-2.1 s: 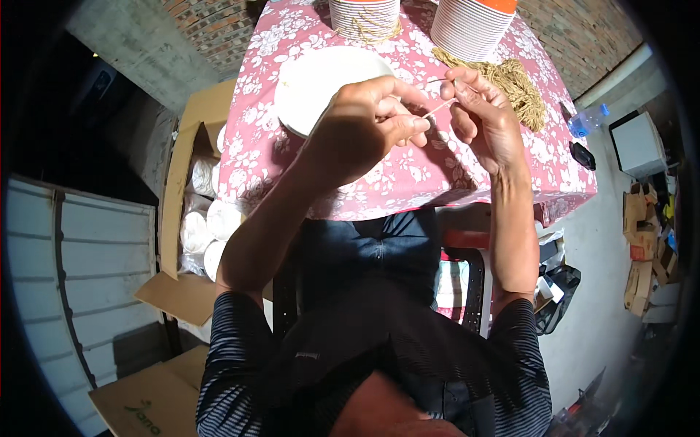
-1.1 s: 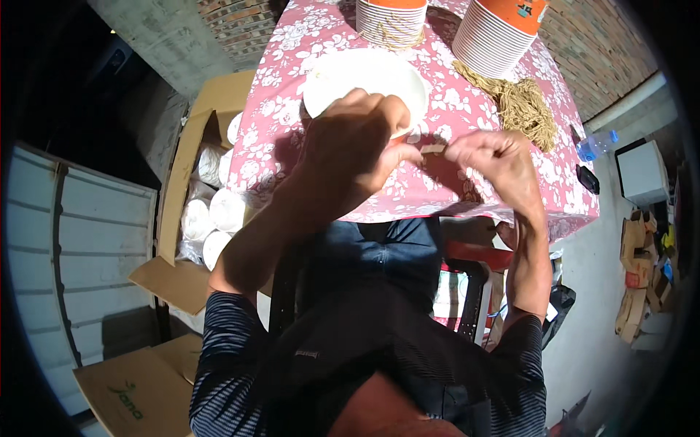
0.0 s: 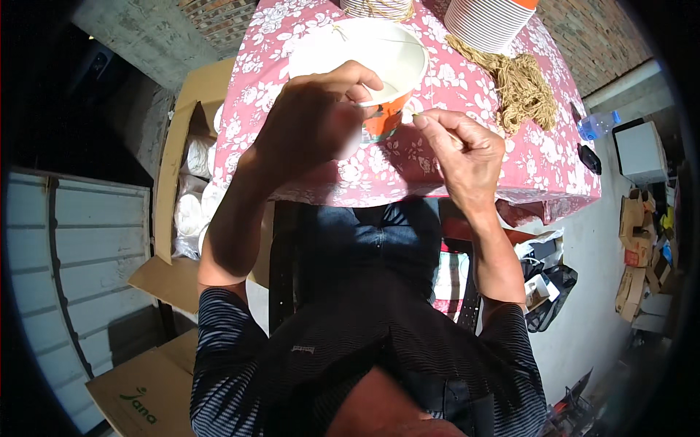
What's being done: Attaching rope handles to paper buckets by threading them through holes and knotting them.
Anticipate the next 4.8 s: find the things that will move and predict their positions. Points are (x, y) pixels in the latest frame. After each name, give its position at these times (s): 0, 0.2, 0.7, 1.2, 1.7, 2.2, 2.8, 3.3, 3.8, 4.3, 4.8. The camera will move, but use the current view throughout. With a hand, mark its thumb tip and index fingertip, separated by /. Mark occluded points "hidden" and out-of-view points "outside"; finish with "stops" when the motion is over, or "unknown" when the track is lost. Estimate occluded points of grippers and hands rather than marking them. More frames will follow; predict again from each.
orange paper bucket: (364, 74) (365, 75) (365, 75) (370, 75) (360, 77) (349, 87) (355, 81) (350, 80) (367, 78) (368, 78) (380, 86)
tan rope handle: (429, 122) (423, 125) (403, 111) (399, 114) (399, 119) (391, 104) (383, 98) (379, 102) (408, 108) (411, 96) (415, 114)
left hand: (366, 109)/(374, 90) (366, 109)/(374, 84) (374, 113)/(382, 88) (384, 118)/(392, 94) (393, 107)/(395, 107) (380, 105)/(372, 102) (365, 84)/(357, 90) (370, 88)/(371, 94) (401, 92)/(400, 92) (398, 99)/(397, 120) (403, 101)/(403, 112)
right hand: (419, 122)/(418, 117) (411, 123)/(410, 118) (410, 120)/(408, 119) (407, 120)/(408, 122) (403, 123)/(405, 123) (400, 117)/(405, 94) (392, 105)/(389, 106) (382, 118)/(385, 106) (426, 91)/(422, 81) (434, 102)/(424, 95) (409, 129)/(421, 111)

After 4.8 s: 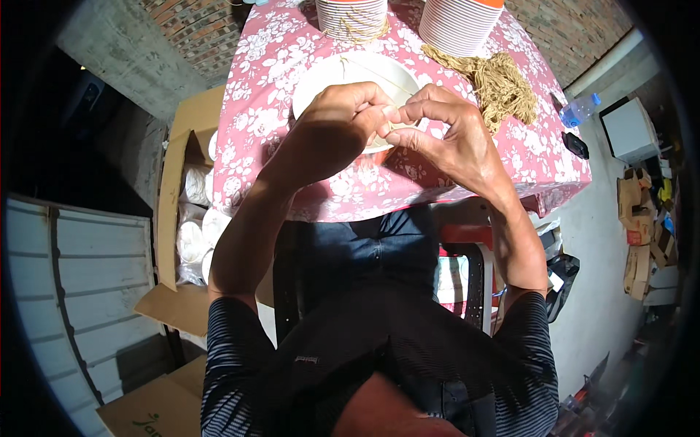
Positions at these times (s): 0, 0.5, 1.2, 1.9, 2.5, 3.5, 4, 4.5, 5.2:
orange paper bucket: (359, 103) (358, 104) (362, 96) (371, 93) (361, 98) (367, 99) (370, 101) (366, 104) (364, 102)
left hand: (382, 114)/(383, 124) (378, 110)/(383, 118) (385, 97)/(382, 103) (390, 122)/(388, 98) (383, 121)/(384, 119) (383, 122)/(371, 103) (377, 120)/(367, 96) (375, 121)/(375, 111) (384, 131)/(384, 130)
right hand: (389, 140)/(399, 121) (393, 132)/(398, 125) (407, 123)/(411, 123) (405, 123)/(411, 123) (409, 119)/(408, 115) (401, 126)/(403, 123) (396, 130)/(398, 128) (401, 132)/(407, 132) (403, 131)/(409, 126)

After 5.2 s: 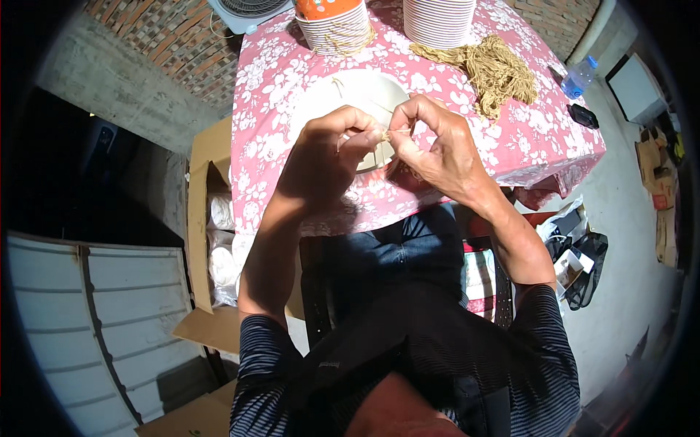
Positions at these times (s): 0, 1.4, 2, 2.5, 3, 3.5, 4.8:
orange paper bucket: (352, 116) (364, 119) (372, 117) (378, 107) (360, 197) (363, 186) outside
tan rope handle: (383, 137) (401, 137) (413, 114) (435, 113) (345, 175) (364, 153) outside
left hand: (377, 140)/(377, 138) (378, 146)/(376, 150) (413, 145)/(410, 143) (377, 148)/(382, 142) (297, 164)/(301, 160) (288, 166)/(291, 155) (323, 184)/(315, 178)
right hand: (395, 136)/(400, 131) (420, 121)/(425, 120) (425, 115)/(429, 108) (484, 61)/(480, 48) (395, 255)/(391, 199) (402, 228)/(409, 178) outside

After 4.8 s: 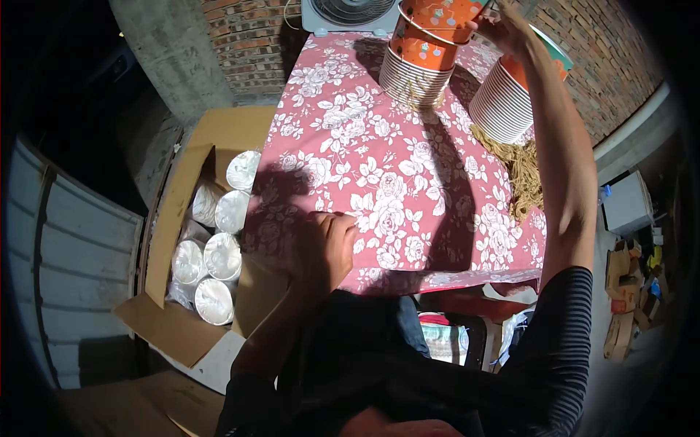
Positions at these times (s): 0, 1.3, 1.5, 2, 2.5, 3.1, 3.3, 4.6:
orange paper bucket: (435, 22) (430, 42) stops
orange paper bucket: (547, 57) (547, 57) (547, 57) (547, 57) (547, 57) (538, 65) (541, 62) (439, 155)
left hand: (355, 231)/(352, 223) (347, 223)/(344, 220) (345, 226)/(341, 220) (340, 241)/(328, 219) (413, 187)/(398, 193) (434, 178)/(411, 187) (436, 179)/(412, 189) (457, 185)/(461, 172)
right hand: outside/(470, 3) (530, 152)/(530, 146) (532, 218)/(534, 213) (520, 225)/(523, 222) (557, 120)/(560, 107) (552, 47)/(554, 44) (558, 40)/(559, 41) (473, 195)/(463, 195)

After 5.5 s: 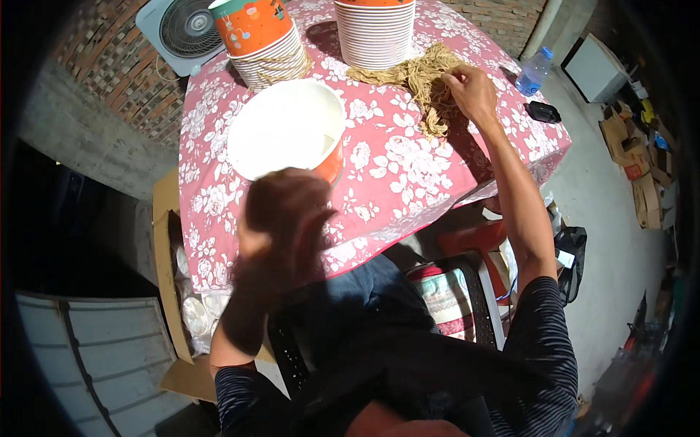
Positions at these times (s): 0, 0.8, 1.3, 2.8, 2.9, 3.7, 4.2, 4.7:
orange paper bucket: (289, 135) (289, 135) (289, 135) (289, 135) (288, 133) (279, 162) (277, 159) (291, 160)
tan rope handle: hidden (420, 186) (390, 234) (384, 216) (384, 202) (391, 199) (374, 204) (337, 201)
left hand: (331, 212)/(325, 194) (399, 209)/(400, 199) (357, 212)/(334, 186) (342, 218)/(317, 189) (321, 179)/(307, 151) (246, 221)/(244, 201) (301, 186)/(300, 163) (311, 206)/(314, 181)
right hand: (444, 76)/(449, 79) (404, 228)/(408, 220) (419, 248)/(421, 244) (391, 200)/(383, 202) (387, 203)/(377, 205) (393, 203)/(385, 202) (377, 209)/(369, 206) (342, 208)/(341, 214)

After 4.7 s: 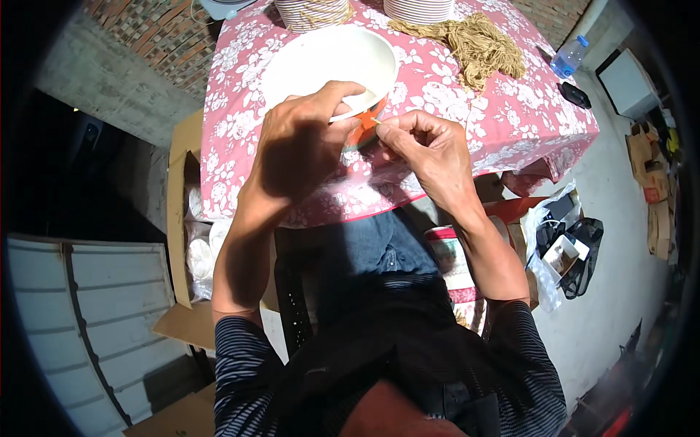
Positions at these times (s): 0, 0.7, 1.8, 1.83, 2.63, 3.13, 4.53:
tan rope handle: (377, 122) (373, 119) (371, 110) (371, 110) (349, 82) (362, 91) (348, 66)
left hand: (351, 118)/(358, 93) (354, 120)/(361, 91) (353, 100)/(362, 96) (354, 100)/(361, 96) (331, 66)/(332, 71) (358, 87)/(352, 86) (328, 30)/(335, 28)
right hand: (382, 128)/(379, 137) (384, 126)/(384, 130) (378, 116)/(379, 119) (378, 116)/(380, 120) (357, 102)/(358, 99) (360, 102)/(356, 102) (354, 95)/(348, 99)

